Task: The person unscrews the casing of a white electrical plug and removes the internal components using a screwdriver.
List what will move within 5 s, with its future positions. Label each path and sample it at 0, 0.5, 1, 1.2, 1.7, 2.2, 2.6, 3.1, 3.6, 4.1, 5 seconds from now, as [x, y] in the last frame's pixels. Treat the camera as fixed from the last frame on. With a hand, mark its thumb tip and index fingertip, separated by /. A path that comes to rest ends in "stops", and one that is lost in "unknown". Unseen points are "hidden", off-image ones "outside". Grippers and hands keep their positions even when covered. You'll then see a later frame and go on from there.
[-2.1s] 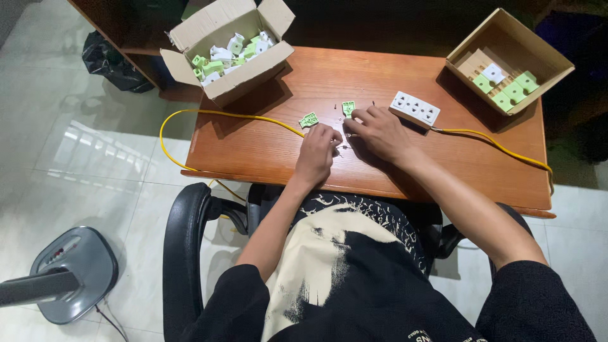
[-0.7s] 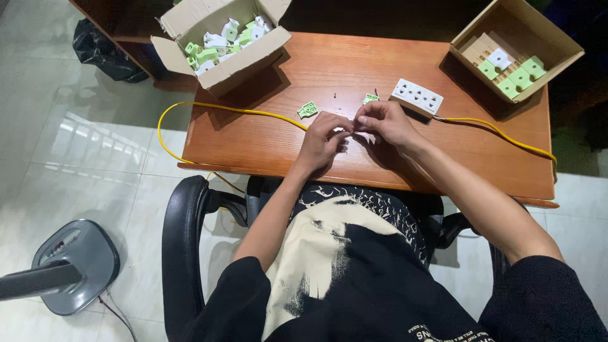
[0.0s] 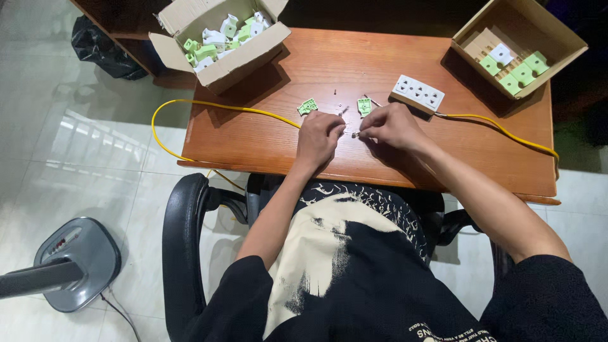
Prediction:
small screwdriver with yellow handle: [376, 104] [376, 104] [376, 104] [376, 104] [376, 104] [376, 104] [376, 104] [376, 104] [373, 99] [378, 91] [354, 118]
right hand: [359, 136]/[357, 128] [363, 133]/[361, 129] [362, 135]/[360, 130] [361, 134]/[362, 130] [361, 135]/[363, 130] [361, 132]/[362, 129] [360, 130]/[359, 125] [359, 129]/[359, 124] [366, 125]/[363, 116] [395, 110]/[396, 105] [361, 120]/[363, 118]

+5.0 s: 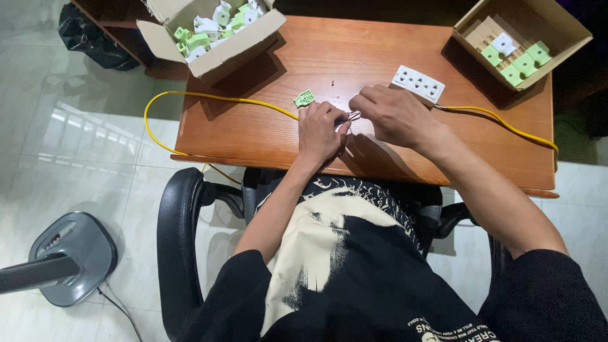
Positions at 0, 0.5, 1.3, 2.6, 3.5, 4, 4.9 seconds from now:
right hand: [360, 113]/[362, 111] [358, 111]/[361, 110] [357, 111]/[368, 101] [350, 116]/[363, 97] [354, 111]/[371, 100] [354, 112]/[364, 99] [351, 116]/[363, 105]

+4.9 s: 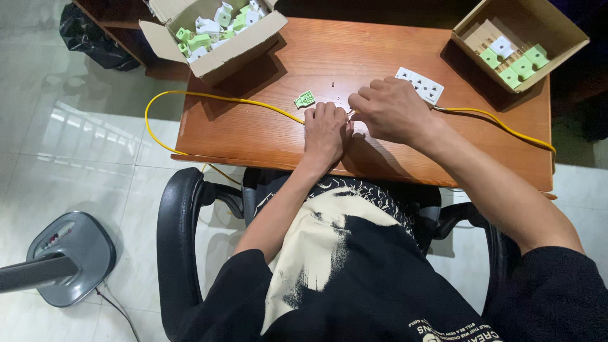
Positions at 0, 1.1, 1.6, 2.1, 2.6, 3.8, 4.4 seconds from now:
small screwdriver with yellow handle: [352, 113] [353, 113] [352, 112] [351, 111] hidden [346, 109] [388, 104]
right hand: [352, 117]/[363, 106] [351, 117]/[362, 105] [343, 115]/[355, 100] [347, 116]/[368, 106] [345, 112]/[359, 104] [347, 113]/[364, 108] [390, 116]/[401, 107]

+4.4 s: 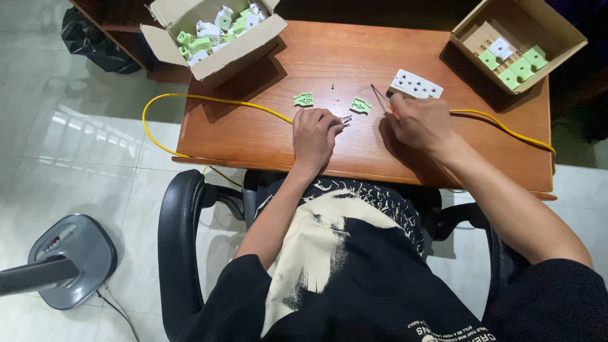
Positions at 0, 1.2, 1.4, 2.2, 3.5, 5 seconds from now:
green plug casing half: [303, 100] [303, 100] [303, 100] [303, 100] [337, 120] [345, 124]
small screwdriver with yellow handle: [388, 106] [381, 92] stops
small metal plug pin: [347, 123] [354, 126] [351, 127] [359, 130] [354, 132] hidden
right hand: [389, 117]/[400, 109] [359, 123]/[360, 126] [357, 124]/[358, 127] [369, 119]/[372, 122] [367, 128]/[367, 125] [359, 123]/[363, 126]

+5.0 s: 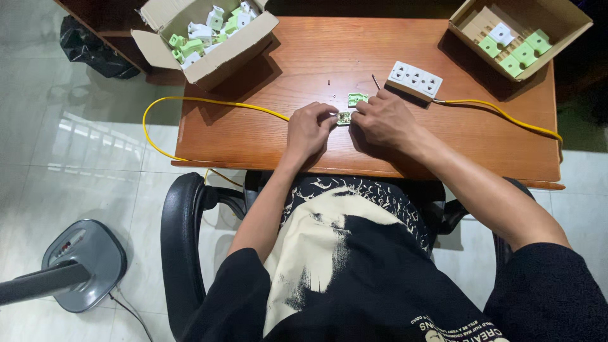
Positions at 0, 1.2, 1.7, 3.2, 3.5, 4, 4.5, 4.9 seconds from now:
right hand: [358, 117]/[363, 120] [352, 109]/[357, 108] [354, 118]/[348, 104] [356, 119]/[348, 116] stops

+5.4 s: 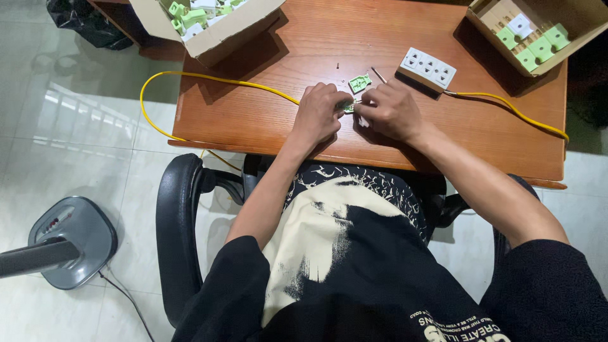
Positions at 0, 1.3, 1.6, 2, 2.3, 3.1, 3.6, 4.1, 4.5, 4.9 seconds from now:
yellow power cable: [236, 82] [229, 84] [221, 96] [233, 76] stops
left hand: [343, 113]/[350, 102] [323, 106]/[323, 105] [324, 106]/[324, 104] [331, 107]/[331, 105] [335, 106]/[344, 103] [335, 110]/[343, 113] [339, 115]/[342, 114] stops
right hand: [358, 103]/[361, 110] [362, 118]/[357, 115] [360, 117]/[356, 115] [361, 115]/[355, 114] [361, 113]/[354, 113] [363, 107]/[356, 114] stops

